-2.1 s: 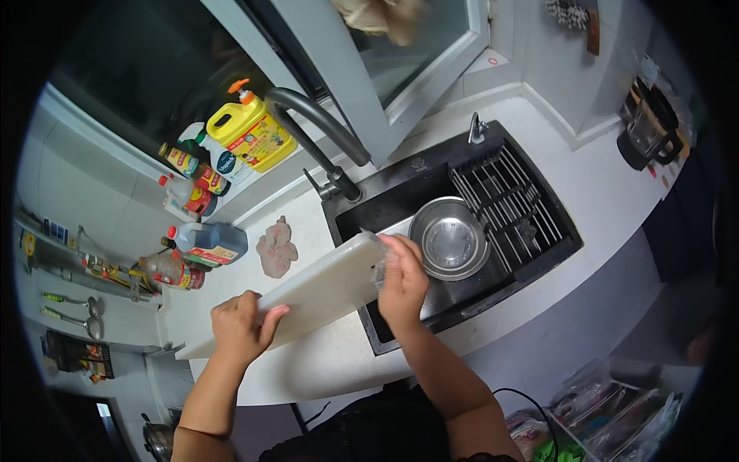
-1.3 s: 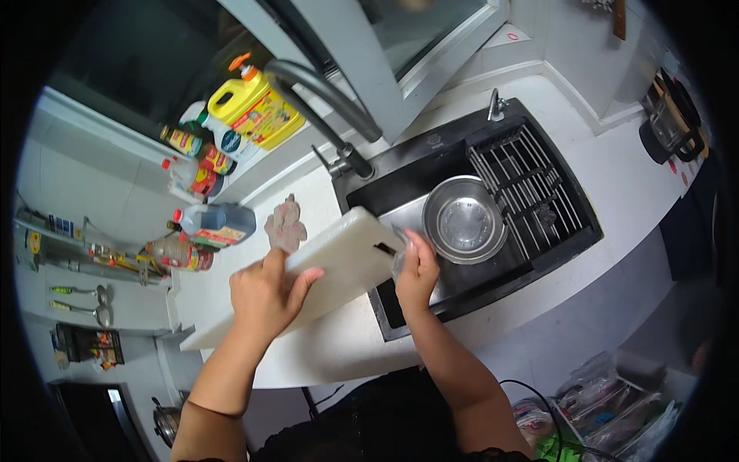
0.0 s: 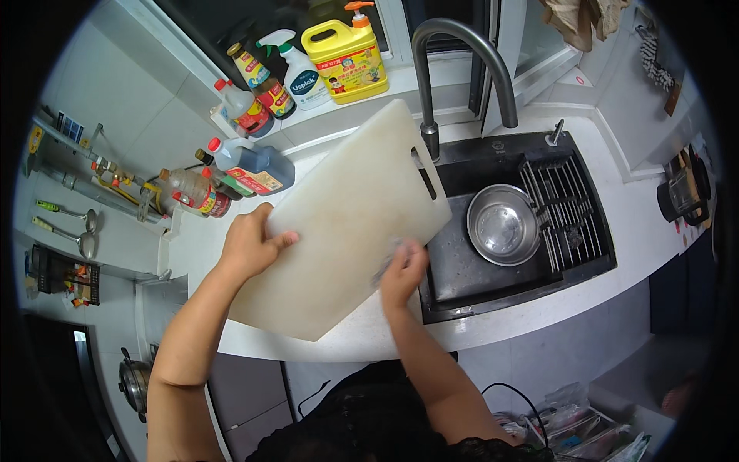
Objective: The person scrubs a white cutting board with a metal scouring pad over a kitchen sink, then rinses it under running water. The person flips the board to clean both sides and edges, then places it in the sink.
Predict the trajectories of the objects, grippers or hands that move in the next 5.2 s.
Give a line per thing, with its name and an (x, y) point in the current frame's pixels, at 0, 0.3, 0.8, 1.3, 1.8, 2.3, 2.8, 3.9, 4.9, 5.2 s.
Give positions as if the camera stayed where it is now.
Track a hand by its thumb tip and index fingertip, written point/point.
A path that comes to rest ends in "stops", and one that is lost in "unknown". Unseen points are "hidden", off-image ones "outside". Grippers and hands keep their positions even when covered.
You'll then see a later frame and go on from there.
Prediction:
white cutting board: (341, 225) (347, 226) (347, 229) (352, 228) (354, 229) (361, 228) (367, 231) (372, 236) (369, 242) (389, 271)
gray metal scouring pad: (387, 266) (405, 235) (392, 251) (413, 231) (388, 257) (430, 189) (441, 220) (436, 226) (439, 266) (511, 257)
left hand: (298, 238)/(272, 228) (304, 237)/(277, 227) (303, 244)/(271, 236) (310, 248)/(277, 240) (309, 250)/(276, 243) (312, 252)/(280, 245) (317, 260)/(285, 253) (323, 264)/(292, 258) (327, 263)/(298, 252) (342, 290)/(330, 280)
right hand: (401, 247)/(408, 239) (399, 232)/(416, 220) (394, 250)/(400, 234) (417, 228)/(424, 213) (397, 250)/(403, 235) (438, 178)/(439, 164) (448, 211)/(450, 199) (450, 218)/(456, 205) (445, 259)/(452, 249) (531, 241)/(535, 232)

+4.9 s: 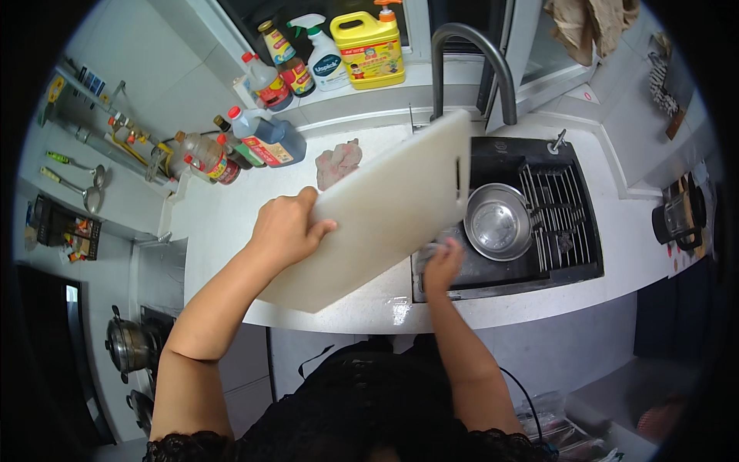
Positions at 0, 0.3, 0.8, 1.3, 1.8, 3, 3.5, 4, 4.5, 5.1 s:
white cutting board: (369, 217) (383, 243) (387, 251) (400, 250) stops
gray metal scouring pad: (432, 251) (500, 251) (498, 242) (503, 217) (417, 242) (437, 216) (396, 251) (466, 215) (480, 186) (411, 214)
left hand: (331, 227)/(306, 214) (342, 252)/(332, 240) (343, 276)/(339, 278) (399, 307)/(401, 299) (410, 297)/(411, 291) unknown
right hand: (438, 245)/(445, 236) (520, 237)/(525, 229) (505, 236)/(498, 229) (506, 204)/(501, 200) (422, 237)/(417, 227) (432, 210)/(439, 220) (390, 249)/(400, 257) (465, 212)/(474, 215) (480, 184)/(483, 180) (410, 211)/(413, 208)

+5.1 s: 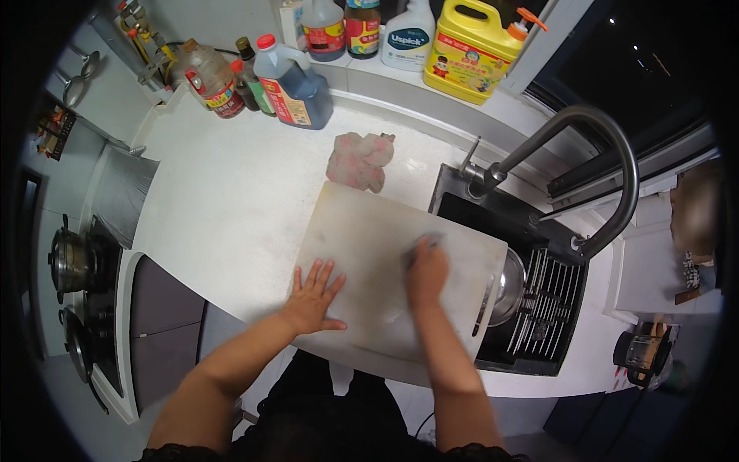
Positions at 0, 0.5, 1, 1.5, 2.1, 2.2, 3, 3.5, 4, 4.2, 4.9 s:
gray metal scouring pad: (419, 249) (371, 269) (431, 245) (457, 147) (544, 67) (540, 66) (463, 242) (464, 284) (393, 257) (442, 254) (385, 271)
left hand: (344, 326)/(340, 275) (324, 320)/(337, 278) (321, 313)/(334, 280) (367, 221)/(370, 206) (503, 40)/(532, 25) (498, 40)/(532, 27) (365, 235)/(383, 200) (327, 316)/(330, 273) stops
right hand: (420, 247)/(424, 244) (365, 271)/(372, 266) (441, 242)/(435, 231) (474, 151)/(462, 137) (536, 65)/(539, 55) (533, 68)/(536, 56) (469, 244)/(467, 236) (433, 300)/(447, 280) (389, 274)/(397, 254) (428, 271)/(435, 254) (386, 285)/(392, 266)

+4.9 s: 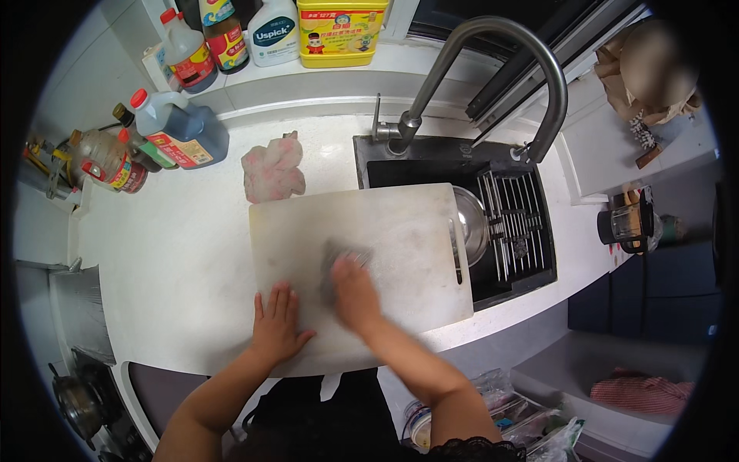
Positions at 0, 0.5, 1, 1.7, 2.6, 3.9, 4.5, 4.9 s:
gray metal scouring pad: (345, 264) (385, 273) (424, 203) (449, 217) (450, 189) (423, 193) (410, 205) (437, 266)
left hand: (312, 332)/(292, 294) (329, 303)/(301, 270) (335, 295)/(305, 257) (335, 297)/(303, 257) unknown
right hand: (354, 278)/(349, 257) (387, 290)/(387, 265) (415, 225)/(417, 214) (451, 224)/(451, 214) (451, 202)/(452, 194) (418, 201)/(415, 204) (404, 217)/(405, 214) (434, 275)/(434, 261)

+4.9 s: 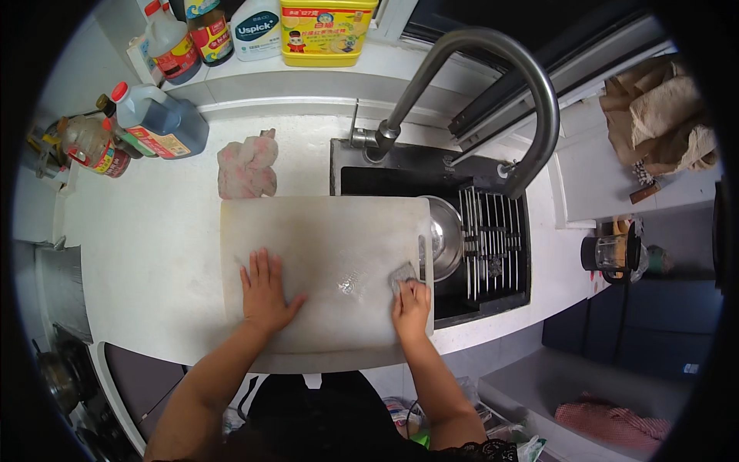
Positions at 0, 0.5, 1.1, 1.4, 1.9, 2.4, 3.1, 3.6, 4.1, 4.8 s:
gray metal scouring pad: (403, 278) (410, 283) (393, 236) (331, 265) (289, 218) (343, 196) (286, 202) (277, 202) (274, 265) (249, 223)
right hand: (399, 287)/(400, 273) (406, 293)/(408, 281) (382, 255)/(384, 254) (340, 280)/(336, 271) (305, 235)/(299, 220) (332, 213)/(335, 200) (291, 213)/(296, 201) (280, 215)/(283, 204) (274, 282)/(267, 265) (251, 247)/(245, 228)

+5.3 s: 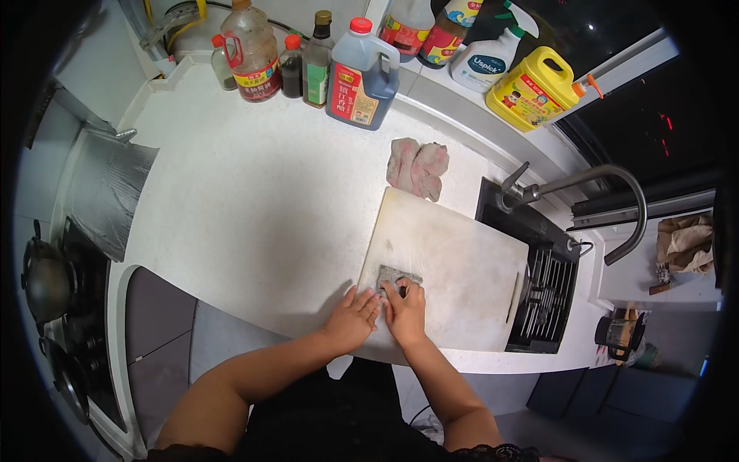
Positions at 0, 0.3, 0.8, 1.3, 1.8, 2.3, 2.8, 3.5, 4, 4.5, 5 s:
gray metal scouring pad: (397, 282) (396, 234) (390, 261) (388, 267) (396, 233) (398, 224) (401, 296) (478, 322) (483, 313) (494, 333) (473, 329)
left hand: (374, 328)/(375, 306) (374, 327)/(375, 305) (366, 328)/(374, 307) (362, 327)/(372, 306) (363, 327)/(372, 306) (364, 329)/(370, 304) (360, 329)/(359, 301) (354, 327)/(356, 301) (350, 324)/(351, 296) stops
right hand: (390, 297)/(387, 283) (395, 256)/(393, 243) (394, 265)/(389, 256) (392, 272)/(389, 264) (394, 248)/(391, 241) (396, 241)/(394, 234) (402, 308)/(400, 303) (468, 327)/(468, 324) (477, 317)/(475, 316) (492, 329)/(489, 330) (476, 337)/(475, 335)

